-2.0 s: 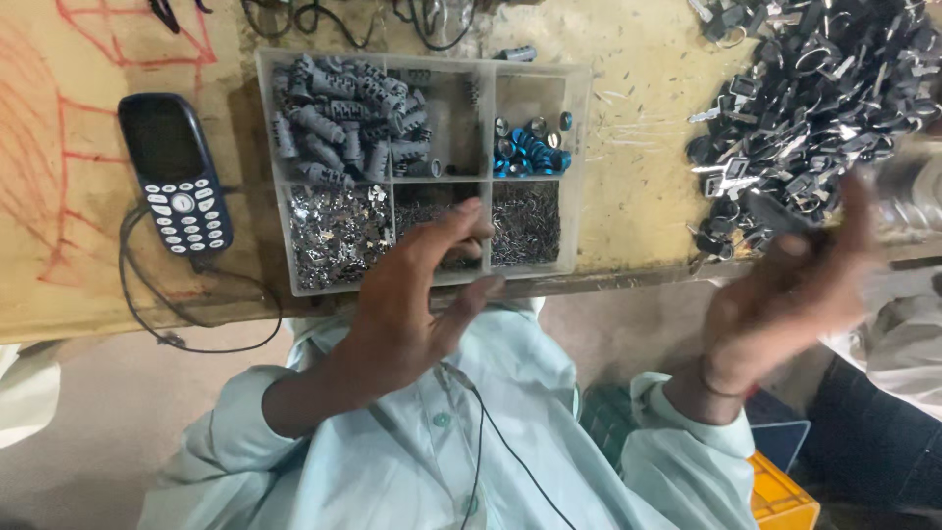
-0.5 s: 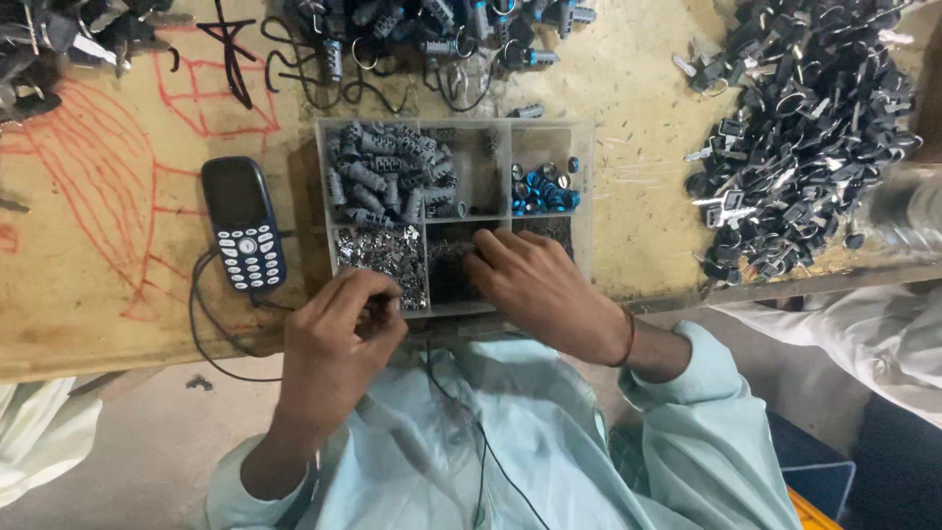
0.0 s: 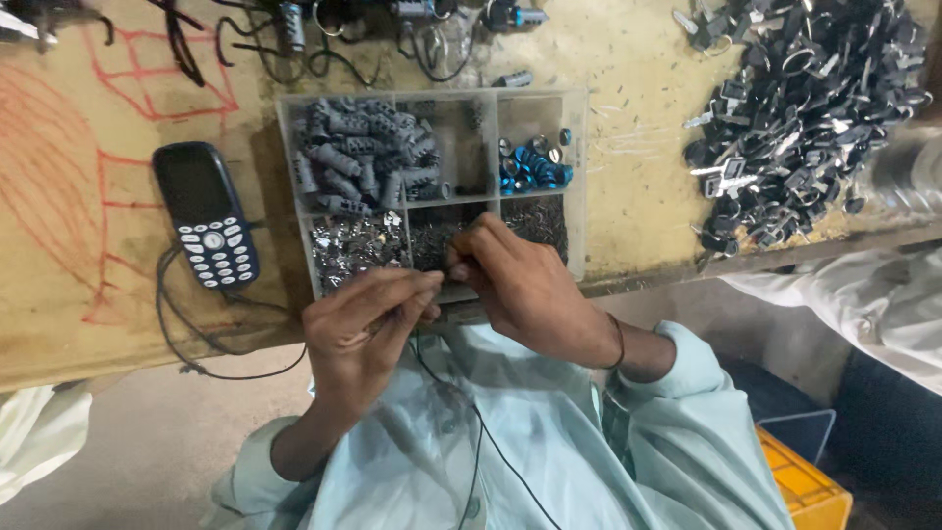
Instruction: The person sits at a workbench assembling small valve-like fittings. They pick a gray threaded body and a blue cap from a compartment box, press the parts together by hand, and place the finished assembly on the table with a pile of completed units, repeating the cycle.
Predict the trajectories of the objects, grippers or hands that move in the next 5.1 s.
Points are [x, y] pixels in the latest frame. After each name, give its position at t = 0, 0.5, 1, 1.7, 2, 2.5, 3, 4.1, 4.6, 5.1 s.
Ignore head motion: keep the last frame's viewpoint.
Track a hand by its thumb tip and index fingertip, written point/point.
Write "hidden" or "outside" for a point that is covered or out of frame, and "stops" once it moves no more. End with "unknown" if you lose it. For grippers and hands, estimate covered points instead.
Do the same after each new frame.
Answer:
gray slotted cylinder: [421, 177] [421, 177] [421, 177] [421, 177] [421, 177] [421, 177] [421, 177] [421, 177] [421, 177] [426, 156]
left hand: [424, 300]/[428, 281] [460, 263]/[460, 247] [463, 274]/[466, 256] [446, 273]/[452, 258] [431, 269]/[435, 256] [437, 271]/[433, 251] [460, 284]/[465, 276] [467, 288]/[475, 279] [458, 296]/[463, 284] [452, 292]/[460, 287]
right hand: [464, 281]/[462, 264] [489, 250]/[481, 253] [491, 263]/[475, 270] [475, 258]/[467, 258] [470, 252]/[462, 250] [461, 275]/[464, 257] [473, 275]/[457, 245] [495, 296]/[498, 282] [484, 295]/[478, 287] [450, 169]/[436, 146]

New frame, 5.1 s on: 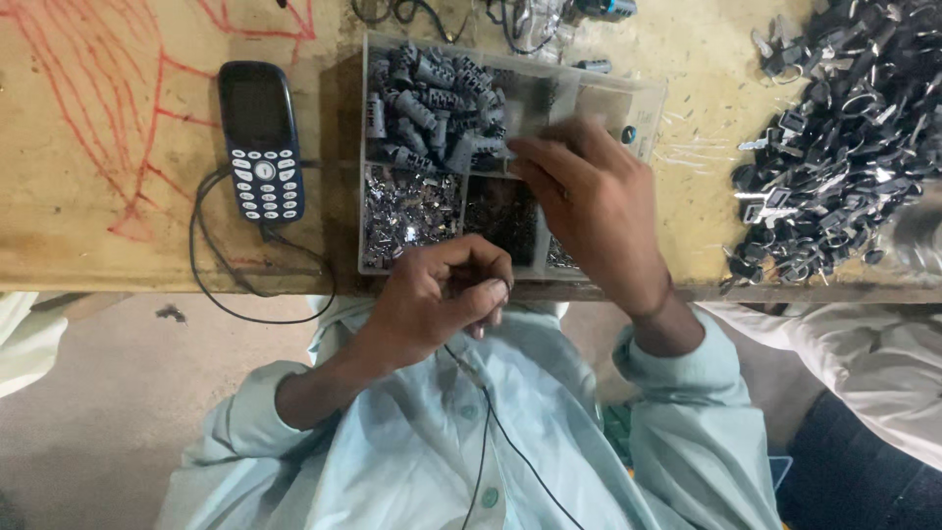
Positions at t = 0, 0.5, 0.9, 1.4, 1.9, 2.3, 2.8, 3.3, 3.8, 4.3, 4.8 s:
gray slotted cylinder: [490, 147] [541, 270] [532, 278] [522, 277] [525, 273] [527, 283] [522, 288] [519, 280] [526, 274] [547, 284] hidden
blue cap: hidden hidden hidden hidden hidden hidden hidden hidden [625, 143] [554, 284] [518, 301]
left hand: [501, 290]/[508, 285] [516, 277]/[512, 277] [518, 286]/[505, 284] [529, 284]/[523, 257] [516, 280]/[516, 257] [509, 284]/[508, 274] [517, 291]/[510, 277] [520, 296]/[524, 279] [531, 285]/[535, 272] [533, 304]/[544, 288] [532, 315]/[546, 278]
right hand: [521, 166]/[517, 142] [537, 264]/[544, 244] [556, 272]/[541, 256] [525, 295]/[544, 266] [539, 287]/[545, 257] [542, 295]/[550, 263] [548, 290]/[547, 279] [614, 182]/[612, 164] [645, 142]/[638, 139] [590, 288]/[574, 274] [555, 313]/[556, 268]

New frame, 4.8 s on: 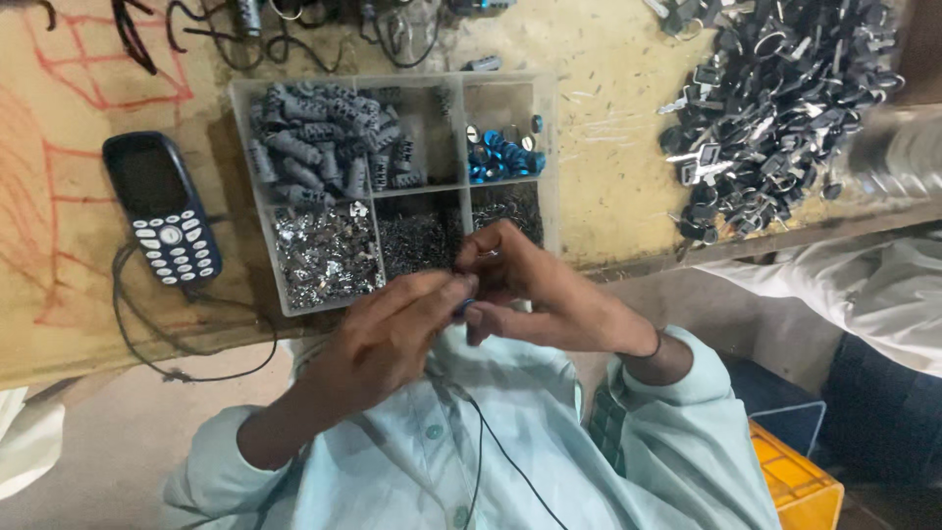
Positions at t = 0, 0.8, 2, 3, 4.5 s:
blue cap: [462, 308] [465, 269] [597, 157] stops
left hand: [457, 323]/[455, 284] [450, 277]/[460, 246] [340, 279]/[331, 274] [347, 276]/[341, 258] [409, 271]/[414, 244]
right hand: [482, 315]/[477, 269] [705, 101]/[686, 113] [570, 217]/[582, 201] [434, 262]/[439, 246] [469, 260]/[466, 259]

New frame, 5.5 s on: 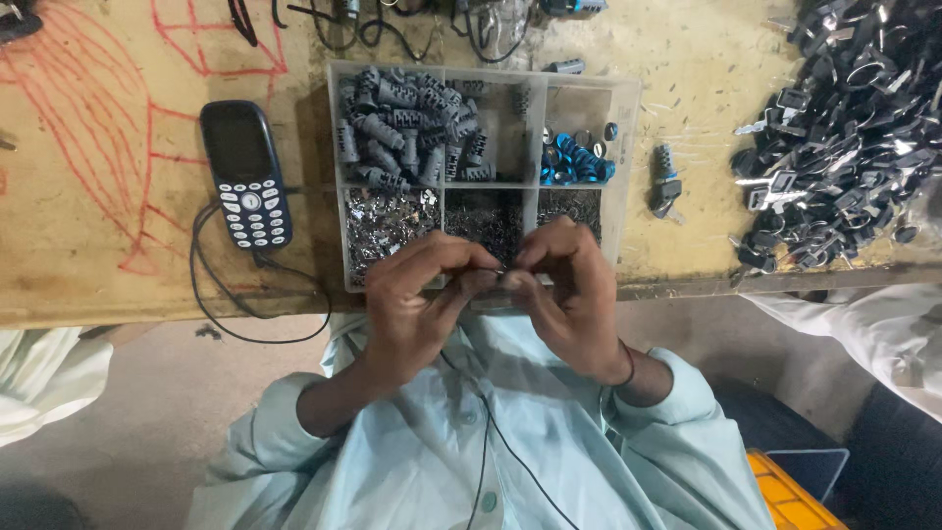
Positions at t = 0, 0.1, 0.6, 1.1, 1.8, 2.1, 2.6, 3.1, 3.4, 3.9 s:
gray slotted cylinder: [474, 152] [474, 152] [474, 152] [474, 152] [474, 152] [474, 152] [474, 152] [474, 152] [491, 194] [521, 267]
left hand: [487, 272]/[487, 259] [488, 278]/[489, 266] [489, 271]/[490, 261] [505, 283]/[502, 272] [508, 269]/[519, 265] [509, 280]/[517, 272] [507, 287]/[515, 284] [485, 292]/[491, 285] [478, 280]/[484, 278] [496, 278]/[492, 278]
right hand: [509, 274]/[527, 257] [506, 265]/[518, 234] [563, 248]/[577, 227] [585, 239]/[595, 228] [524, 283]/[536, 266] [532, 286]/[542, 273] [535, 278]/[538, 272] [513, 275]/[515, 249] [508, 155]/[482, 140] [532, 258]/[513, 242]

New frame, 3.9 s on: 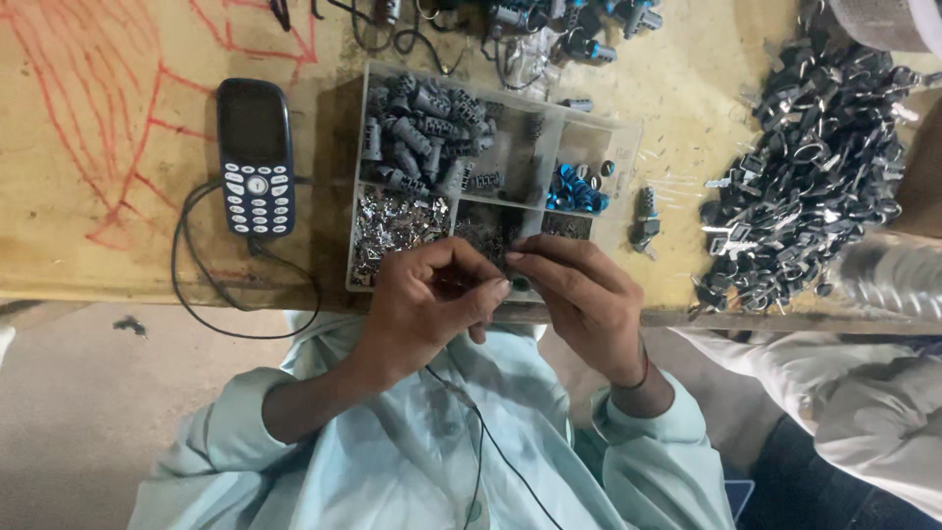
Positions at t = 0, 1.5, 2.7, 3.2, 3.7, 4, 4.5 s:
gray slotted cylinder: [646, 199] [646, 199] [646, 199] [589, 272] [518, 363] [476, 322] hidden
blue cap: [648, 215] [648, 215] [648, 215] [595, 272] [530, 342] [487, 307] hidden
blue cap: hidden [585, 173] [536, 318] [526, 302] hidden hidden hidden
black-headed keys on a ring: [645, 233] [645, 233] [645, 233] [632, 230] [546, 314] [512, 279] hidden
left hand: [500, 290]/[494, 291] [504, 307]/[505, 295] [521, 321]/[542, 295] [492, 309]/[526, 290] [492, 313]/[512, 291] [505, 309]/[501, 276] [406, 272]/[396, 250]
right hand: [530, 276]/[520, 258] [591, 176]/[591, 172] [638, 262]/[639, 240] [629, 244]/[641, 225] [541, 317]/[574, 289] [504, 332]/[547, 260] [615, 202]/[622, 193]

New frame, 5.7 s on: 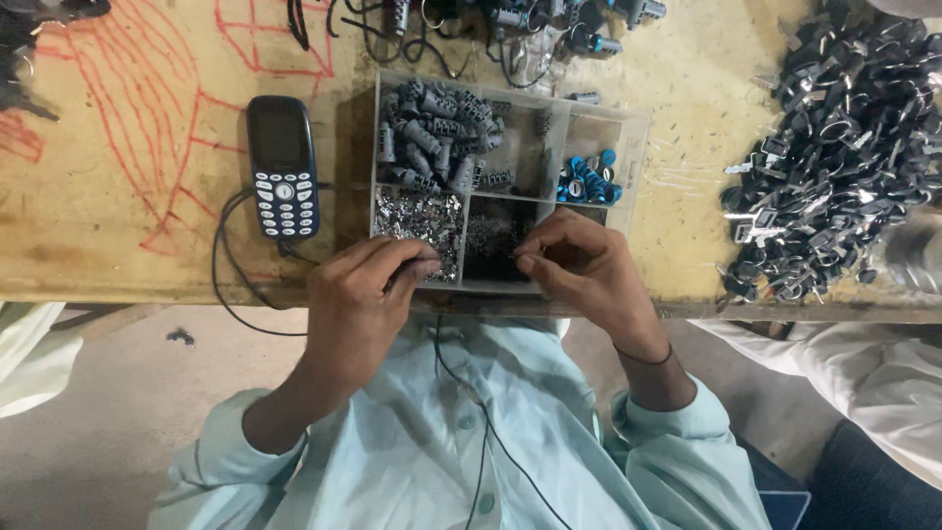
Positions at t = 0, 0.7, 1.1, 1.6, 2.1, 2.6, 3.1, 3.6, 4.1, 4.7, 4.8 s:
gray slotted cylinder: [495, 178] [495, 178] [495, 178] [495, 178] [495, 178] [495, 178] [495, 178] [495, 178] [495, 178] [506, 267] [508, 283]
left hand: [436, 264]/[425, 254] [507, 278]/[510, 259] [501, 278]/[505, 263] [504, 278]/[500, 262] [500, 292]/[501, 281] [509, 290]/[513, 275] [508, 292]/[518, 285] [507, 322]/[511, 314] [487, 337]/[494, 329] [483, 293]/[485, 284] [482, 294]/[482, 287]
right hand: [525, 263]/[526, 256] [535, 272]/[530, 269] [538, 271]/[534, 253] [525, 280]/[535, 259] [558, 272]/[566, 259] [593, 255]/[603, 244] [536, 298]/[547, 291] [513, 333]/[529, 313] [510, 332]/[520, 307] [516, 271]/[508, 231] [505, 294]/[500, 256]

